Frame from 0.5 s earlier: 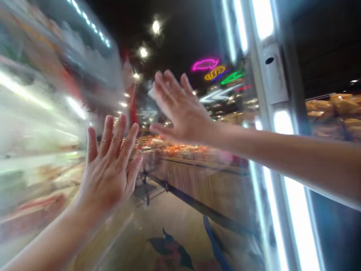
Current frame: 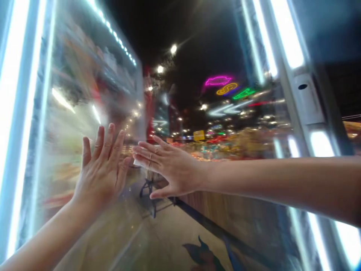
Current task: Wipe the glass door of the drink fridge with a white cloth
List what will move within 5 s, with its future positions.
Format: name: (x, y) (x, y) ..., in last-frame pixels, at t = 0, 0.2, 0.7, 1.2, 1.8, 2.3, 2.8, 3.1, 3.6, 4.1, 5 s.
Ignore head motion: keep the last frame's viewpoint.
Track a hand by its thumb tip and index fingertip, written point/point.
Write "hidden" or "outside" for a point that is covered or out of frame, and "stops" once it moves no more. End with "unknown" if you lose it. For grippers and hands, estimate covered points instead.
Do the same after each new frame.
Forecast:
white cloth: (139, 160) (133, 102) (83, 151) (56, 123) (57, 154) (117, 151) (221, 143) (248, 152) (286, 166) (257, 229) outside
left hand: (128, 160)/(124, 131) (111, 161)/(105, 134) (79, 165)/(69, 141) (46, 184)/(14, 160) (55, 215)/(32, 194) (103, 198)/(96, 173) (151, 204)/(147, 174) (218, 208)/(228, 178) (247, 219)/(254, 189) (199, 263)/(206, 233) outside
right hand: (146, 175)/(133, 135) (125, 153)/(122, 115) (88, 161)/(77, 129) (59, 155)/(49, 130) (65, 167)/(51, 146) (125, 179)/(110, 146) (211, 188)/(215, 153) (238, 191)/(245, 154) (271, 193)/(299, 162) (237, 254)/(261, 225) outside

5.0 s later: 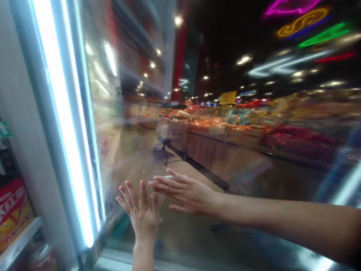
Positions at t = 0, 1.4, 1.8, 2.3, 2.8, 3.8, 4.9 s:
white cloth: (161, 183) (100, 136) (108, 111) (182, 170) (225, 177) (280, 230) (216, 196)
left hand: (153, 196)/(142, 182) (147, 196)/(135, 184) (147, 195)/(133, 184) (193, 200)/(181, 183) (204, 206)/(206, 191) (219, 217)/(232, 202) (189, 206)/(192, 191)
right hand: (164, 199)/(148, 177) (108, 165)/(92, 132) (116, 151)/(102, 116) (193, 193)/(174, 159) (219, 207)/(222, 178) (264, 237)/(284, 217) (200, 219)/(220, 194)

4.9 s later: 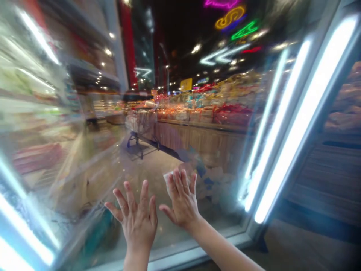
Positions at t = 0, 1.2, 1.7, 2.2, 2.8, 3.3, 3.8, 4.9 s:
white cloth: (170, 180) (146, 179) (203, 197) (233, 185) (219, 176) (180, 184) (156, 157) (147, 167)
left hand: (149, 198)/(144, 184) (135, 202)/(129, 187) (180, 197)/(183, 181) (199, 203)/(211, 188) (191, 202)/(199, 187) (159, 194)/(156, 179) (139, 196)/(129, 182) (135, 197)/(124, 184)
right hand: (159, 207)/(171, 178) (139, 211)/(149, 179) (192, 209)/(201, 183) (221, 196)/(238, 178) (209, 191)/(225, 171) (175, 203)/(176, 173) (156, 193)/(151, 161) (163, 208)/(137, 186)

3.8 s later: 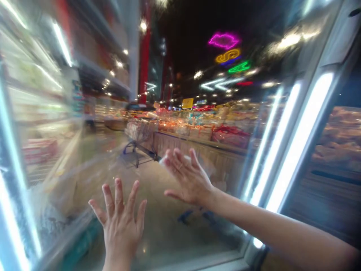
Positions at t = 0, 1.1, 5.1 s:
white cloth: (166, 162) (155, 171) (246, 82)
right hand: (162, 199)/(161, 165) (167, 216)/(146, 189) (227, 99)/(251, 64)

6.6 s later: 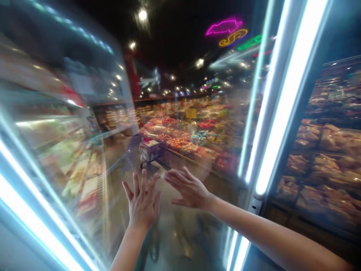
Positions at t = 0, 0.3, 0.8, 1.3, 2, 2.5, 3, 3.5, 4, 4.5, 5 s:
white cloth: (167, 175) (172, 149) (122, 184) (91, 156) (56, 140) (75, 69) (156, 93) (226, 81) outside (141, 58) (81, 115)
left hand: (157, 191)/(156, 176) (142, 190)/(144, 175) (108, 189)/(103, 174) (94, 190)/(82, 176) (70, 171)/(52, 155) (76, 161)/(49, 142) (143, 137)/(136, 109) (205, 118)/(218, 88) (193, 102)/(208, 65) (129, 107)/(128, 71) (71, 122)/(50, 92)
right hand: (173, 192)/(168, 168) (166, 180)/(167, 155) (132, 202)/(117, 176) (105, 186)/(85, 158) (77, 162)/(43, 134) (100, 130)/(76, 90) (167, 131)/(157, 87) (220, 119)/(224, 75) (213, 63)/outside (151, 100)/(138, 49) (90, 129)/(64, 89)

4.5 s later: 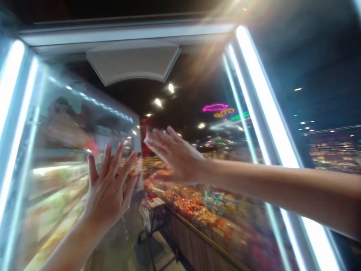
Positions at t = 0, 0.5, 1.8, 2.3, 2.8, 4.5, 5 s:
white cloth: (149, 141) (91, 178) (189, 181) (261, 167) (187, 234) outside (254, 260)
left hand: (134, 175)/(138, 151) (80, 183)/(76, 160) (131, 201)/(131, 176) (186, 203)/(195, 180) (161, 246)/(158, 216) unknown
right hand: (153, 172)/(149, 134) (93, 194)/(88, 156) (183, 210)/(192, 173) (234, 200)/(250, 168) (180, 258)/(193, 214) outside/(148, 261) outside/(254, 247)

